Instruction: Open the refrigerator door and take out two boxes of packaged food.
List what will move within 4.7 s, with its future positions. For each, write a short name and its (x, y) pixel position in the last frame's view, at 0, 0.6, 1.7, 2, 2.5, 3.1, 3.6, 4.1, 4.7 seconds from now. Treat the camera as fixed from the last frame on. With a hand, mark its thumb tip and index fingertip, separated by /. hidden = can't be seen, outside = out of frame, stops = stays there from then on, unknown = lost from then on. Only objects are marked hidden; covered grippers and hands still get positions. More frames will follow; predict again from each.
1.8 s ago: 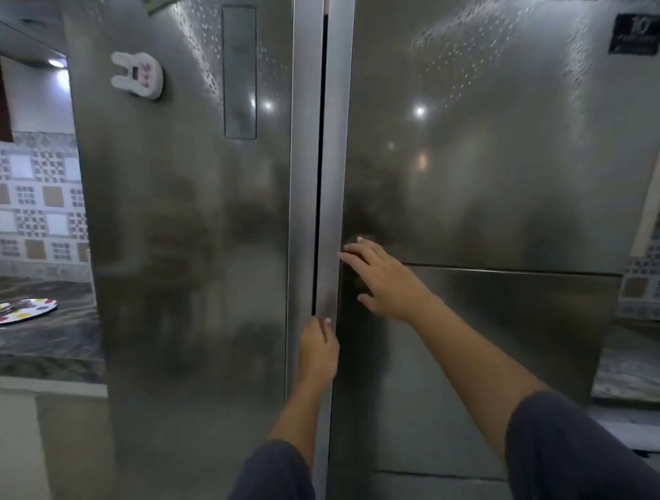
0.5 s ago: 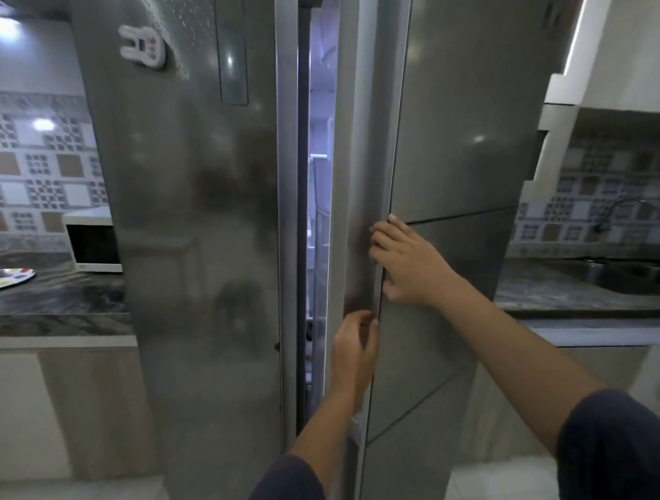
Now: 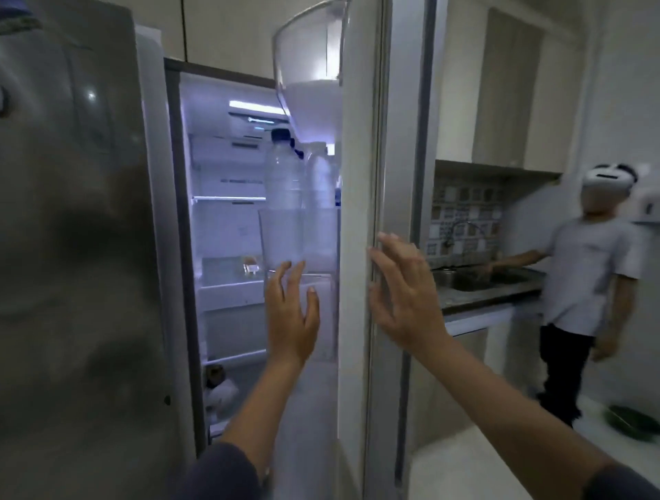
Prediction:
steel refrigerator door with bottle shelves: (366, 258) (443, 256) (465, 252) (466, 254) (468, 253) (372, 274) stops
left hand: (310, 286)/(300, 261) (394, 253)/(384, 224) (409, 251)/(406, 219) (406, 255)/(406, 223) (384, 248)/(390, 225) (256, 260)/(255, 250) (241, 268)/(228, 263) (252, 265)/(242, 269) (253, 273)/(243, 266)
right hand: (371, 279)/(370, 242) (439, 256)/(459, 218) (452, 244)/(467, 216) (451, 249)/(463, 217) (426, 245)/(433, 222) (281, 258)/(278, 247) (277, 262)/(285, 256) (279, 264)/(291, 265) (269, 269)/(276, 261)

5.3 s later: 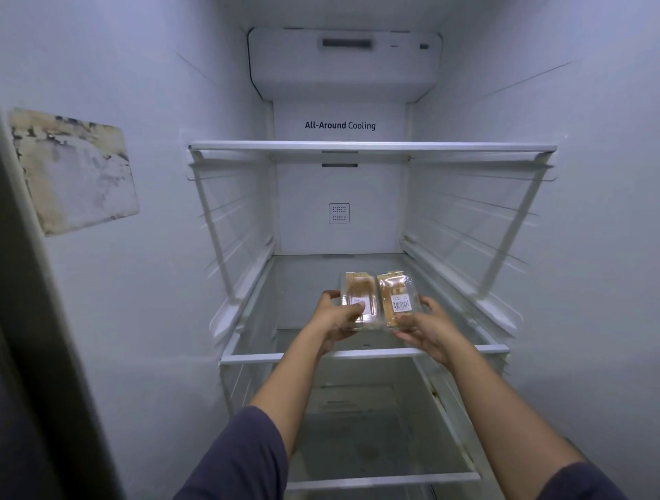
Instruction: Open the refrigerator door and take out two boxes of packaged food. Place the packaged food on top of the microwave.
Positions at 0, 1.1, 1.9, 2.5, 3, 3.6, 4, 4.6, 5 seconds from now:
sandwich in clear plastic box: (360, 298) outside hidden hidden outside outside outside outside outside
sandwich in clear plastic box: (398, 297) outside hidden hidden outside outside outside outside outside
left hand: (365, 309)/(346, 296) outside unknown
right hand: (397, 325)/(409, 300) outside unknown

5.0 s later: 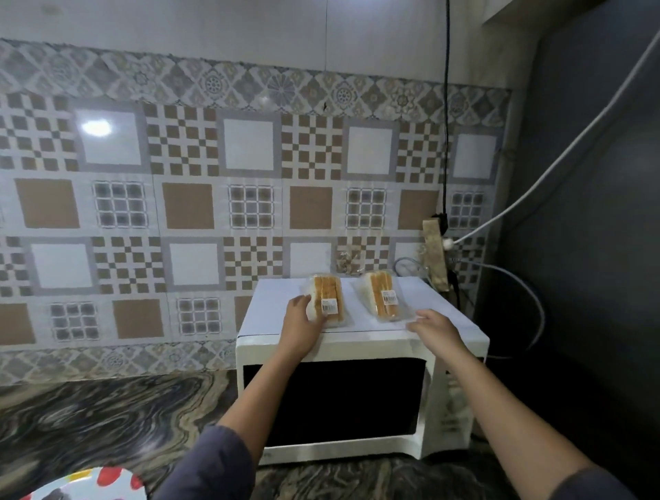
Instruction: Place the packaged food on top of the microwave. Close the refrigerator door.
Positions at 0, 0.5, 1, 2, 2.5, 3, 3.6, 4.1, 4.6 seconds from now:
sandwich in clear plastic box: (327, 298) (316, 310) hidden hidden hidden hidden hidden hidden hidden
left hand: (327, 311)/(310, 296) (470, 450)/(466, 407) unknown
right hand: (405, 322)/(411, 313) outside unknown

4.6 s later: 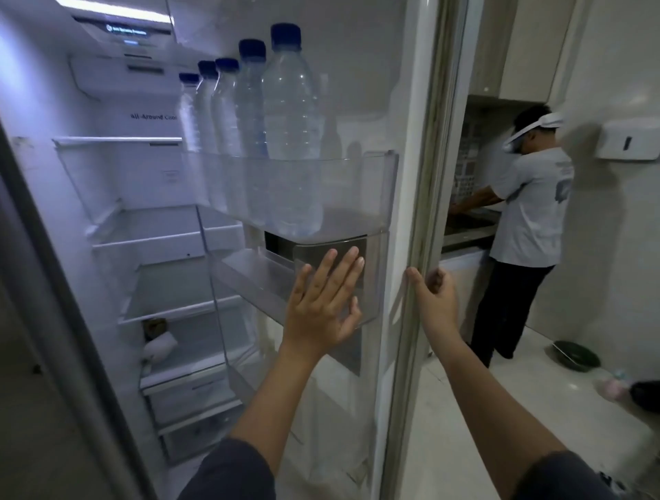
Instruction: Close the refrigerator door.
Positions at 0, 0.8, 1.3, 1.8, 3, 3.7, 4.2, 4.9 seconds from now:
steel refrigerator door with bottle shelves: (330, 253) (228, 267) (132, 268) (155, 207) (167, 194) (168, 191) (145, 198) hidden
left hand: (351, 292)/(354, 254) (143, 332)/(133, 274) (35, 286)/(36, 251) (23, 209)/outside (79, 212)/(46, 186) (83, 227)/(53, 197) (1, 259)/outside outside
right hand: (409, 271)/(419, 273) (204, 335)/(253, 313) (91, 312)/(110, 302) (116, 230)/(130, 200) (130, 211)/(138, 182) (137, 231)/(137, 196) (74, 256)/(65, 225) outside

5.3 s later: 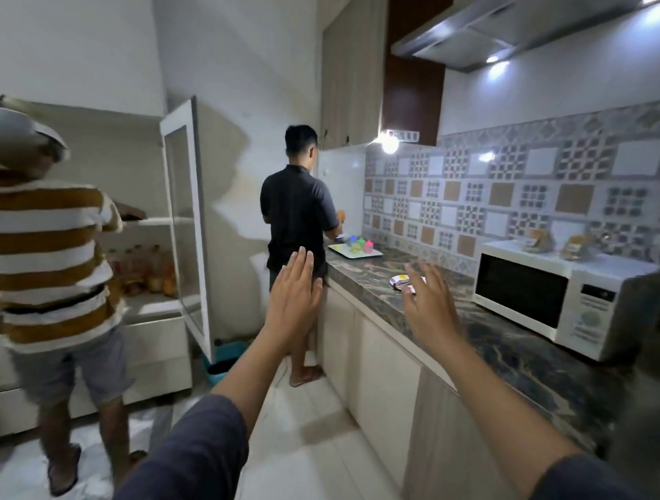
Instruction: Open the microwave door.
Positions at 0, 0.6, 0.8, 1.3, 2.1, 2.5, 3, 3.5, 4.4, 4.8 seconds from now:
white microwave door with dark window: (522, 291) (522, 291) (522, 291) (522, 291) (522, 291) (514, 275) (496, 282) (452, 275) (442, 273) (440, 280)
left hand: (319, 275)/(308, 247) (352, 241)/(346, 225) (380, 235)/(376, 222) (476, 241)/(476, 229) (570, 301)/(565, 309) (569, 300)/(562, 307) (518, 302)/(515, 314) (439, 292)/(440, 303) (403, 274)/(412, 285) (397, 284)/(406, 296)
right hand: (408, 288)/(407, 264) (409, 253)/(410, 243) (429, 243)/(433, 234) (521, 249)/(529, 242) (605, 284)/(609, 278) (605, 282)/(610, 276) (586, 280)/(596, 277) (448, 258)/(446, 257) (409, 255)/(414, 247) (411, 258)/(416, 248)

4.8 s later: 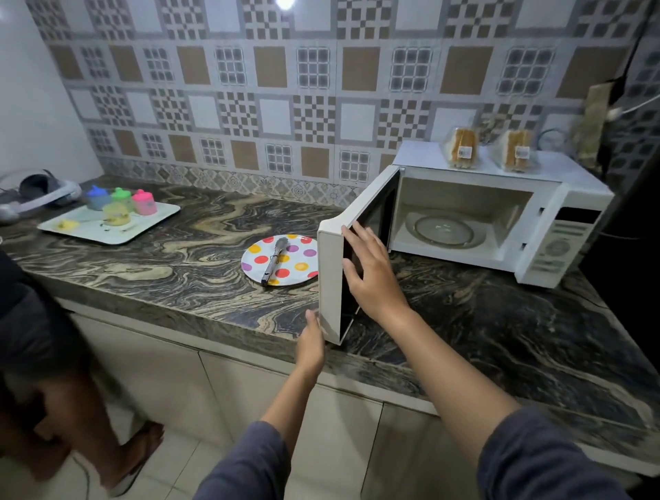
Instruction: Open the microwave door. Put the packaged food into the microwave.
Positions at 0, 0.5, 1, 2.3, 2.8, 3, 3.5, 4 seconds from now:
sandwich in clear plastic box: (462, 147) (462, 147) (462, 147) (464, 146) (458, 176) (451, 218) (426, 301) (432, 300)
sandwich in clear plastic box: (516, 149) (516, 149) (516, 149) (525, 146) (531, 179) (519, 219) (503, 311) (500, 296)
left hand: (310, 308)/(326, 316) (436, 297)/(437, 306) (473, 152)/(461, 148) (482, 157)/(455, 152) (477, 191)/(450, 182) (468, 237)/(445, 222) (441, 323)/(417, 305) (411, 307)/(406, 302)
right hand: (346, 257)/(343, 225) (478, 266)/(471, 259) (539, 154)/(540, 141) (506, 165)/(535, 156) (509, 199)/(549, 183) (499, 243)/(543, 222) (482, 329)/(523, 315) (485, 297)/(510, 277)

